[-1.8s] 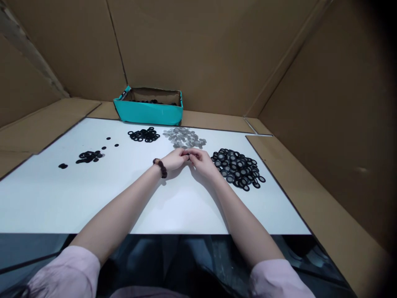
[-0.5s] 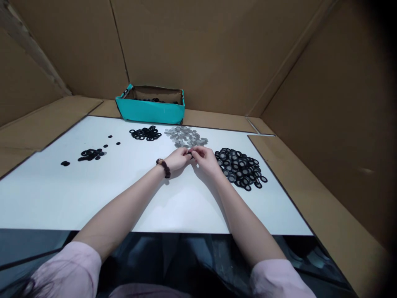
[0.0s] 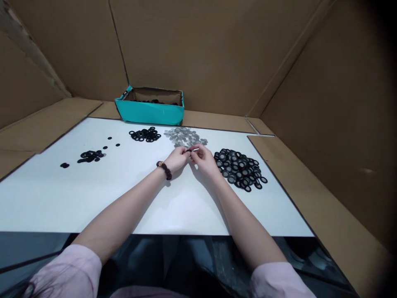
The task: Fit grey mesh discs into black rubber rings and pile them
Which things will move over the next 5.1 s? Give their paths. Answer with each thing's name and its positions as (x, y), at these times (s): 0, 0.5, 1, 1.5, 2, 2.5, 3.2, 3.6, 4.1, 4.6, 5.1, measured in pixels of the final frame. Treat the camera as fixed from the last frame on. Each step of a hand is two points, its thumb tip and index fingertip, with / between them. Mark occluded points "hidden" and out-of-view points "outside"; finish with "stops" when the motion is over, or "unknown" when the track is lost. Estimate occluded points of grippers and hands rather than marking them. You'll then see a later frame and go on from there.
black rubber ring: hidden hidden hidden hidden (196, 150) (196, 150) (188, 152) (187, 158) (188, 156) (187, 158) (190, 162)
grey mesh disc: hidden hidden hidden hidden hidden hidden (184, 151) (187, 157) (187, 156) (186, 157) (190, 161)
left hand: (190, 153)/(188, 156) (192, 157)/(194, 159) (144, 136)/(145, 135) (143, 134)/(140, 130) (187, 147)/(190, 141) (181, 144)/(183, 143) (184, 155)/(186, 152) (185, 159)/(185, 161) (188, 155)/(185, 160) (185, 155)/(185, 160) (189, 163)/(184, 167)
right hand: (192, 153)/(188, 148) (193, 156)/(184, 155) (229, 148)/(226, 146) (219, 142)/(217, 144) (196, 149)/(198, 155) (197, 149)/(197, 153) (184, 156)/(189, 157) (186, 162)/(187, 165) (190, 154)/(190, 158) (185, 158)/(191, 162) (185, 154)/(194, 163)

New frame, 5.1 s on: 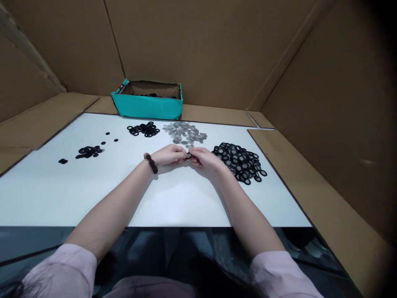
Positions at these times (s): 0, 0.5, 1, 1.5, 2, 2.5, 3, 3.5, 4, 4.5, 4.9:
black rubber ring: (189, 156) (186, 155) (188, 160) (186, 153) (186, 154) (186, 151) (186, 150) (185, 145) stops
grey mesh disc: (189, 155) (186, 154) (186, 153) (186, 153) (186, 153) (186, 151) (186, 150) (185, 146) hidden hidden hidden
left hand: (188, 158)/(183, 161) (185, 155)/(180, 159) (188, 160)/(184, 162) (186, 154)/(182, 157) (185, 155)/(182, 158) (184, 152)/(183, 154) (185, 148)/(182, 152) (185, 145)/(183, 149) stops
right hand: (184, 148)/(193, 157) (184, 151)/(190, 159) (183, 152)/(190, 161) (183, 150)/(191, 158) (185, 152)/(186, 151) (183, 150)/(187, 151) (183, 148)/(189, 153) (187, 143)/(188, 143) (185, 146)/(188, 143) (187, 147)/(184, 145) (187, 148)/(188, 144)

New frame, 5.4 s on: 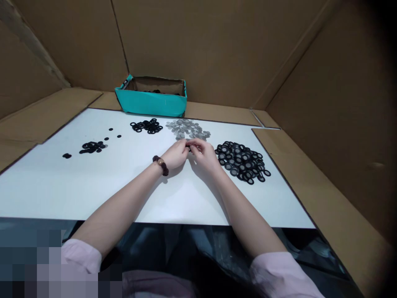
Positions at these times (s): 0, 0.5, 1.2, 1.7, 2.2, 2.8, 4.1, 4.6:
black rubber ring: hidden hidden hidden hidden hidden hidden (169, 126) (200, 140)
left hand: (188, 147)/(189, 149) (188, 146)/(191, 147) (188, 146)/(189, 148) (189, 146)/(190, 148) (187, 145)/(187, 148) (189, 151)/(191, 153) (168, 130)/(169, 131) (180, 132)/(180, 132)
right hand: (191, 147)/(185, 146) (191, 148)/(187, 144) (191, 147)/(189, 143) (193, 144)/(189, 144) (191, 145)/(189, 142) (190, 148)/(186, 149) (202, 138)/(202, 141) (201, 139)/(199, 144)

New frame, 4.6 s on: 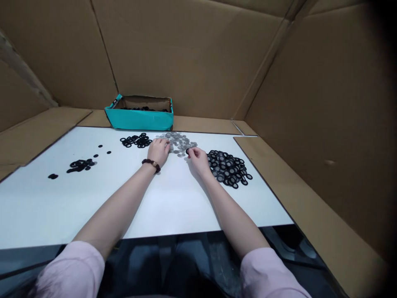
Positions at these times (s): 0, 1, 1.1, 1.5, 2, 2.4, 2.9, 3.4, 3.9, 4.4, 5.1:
black rubber ring: (188, 151) (184, 154) (182, 155) (181, 157) (181, 156) (181, 163) (180, 164) (179, 165) (181, 165) (180, 163) (180, 161)
grey mesh disc: hidden (176, 152) (177, 151) (178, 157) (181, 156) (181, 163) stops
left hand: (169, 144)/(170, 144) (171, 152)/(175, 152) (173, 155)/(178, 153) (179, 160)/(179, 160) (181, 158)/(178, 161) (180, 162)/(179, 165) (180, 163)/(176, 168) (180, 166)/(174, 168) (182, 167)/(180, 170) (179, 164)/(173, 165) (179, 163)/(175, 166)
right hand: (189, 150)/(188, 154) (181, 153)/(185, 157) (178, 154)/(183, 158) (179, 161)/(181, 162) (183, 156)/(184, 158) (178, 162)/(184, 164) (178, 161)/(184, 167) (176, 160)/(186, 168) (177, 160)/(183, 168) (177, 157)/(184, 167) (179, 159)/(182, 159)

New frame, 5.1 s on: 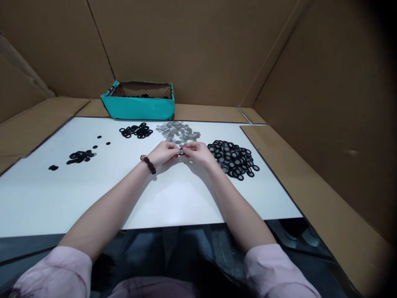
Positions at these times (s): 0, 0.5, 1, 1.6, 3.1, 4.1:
left hand: (180, 154)/(176, 157) (179, 149)/(177, 151) (181, 145)/(179, 148) (180, 147)/(179, 150) (182, 153)/(182, 154) (164, 138)/(163, 139)
right hand: (181, 150)/(183, 150) (180, 150)/(178, 146) (183, 145)/(182, 143) (182, 148)/(181, 143) (181, 148)/(177, 149) (197, 141)/(191, 142)

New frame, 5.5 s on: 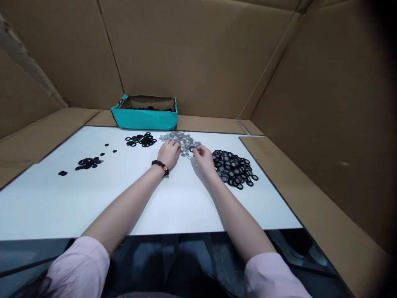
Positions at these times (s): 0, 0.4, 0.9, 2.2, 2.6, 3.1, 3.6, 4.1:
black rubber ring: (192, 149) (191, 151) (191, 151) (191, 151) (191, 151) (179, 156) (185, 152) (184, 152)
grey mesh disc: hidden hidden hidden hidden (177, 144) (174, 143) (175, 142) (181, 151)
left hand: (180, 148)/(180, 149) (180, 150)/(180, 153) (181, 150)/(182, 151) (177, 147)/(181, 147) (175, 145)/(179, 145) (172, 146)/(175, 143) (174, 143)/(177, 142) (182, 153)/(183, 151)
right hand: (193, 149)/(194, 153) (192, 150)/(193, 154) (193, 151)/(193, 155) (192, 150)/(193, 154) (192, 150)/(193, 155) (179, 157)/(183, 159) (186, 151)/(188, 155) (182, 154)/(184, 155)

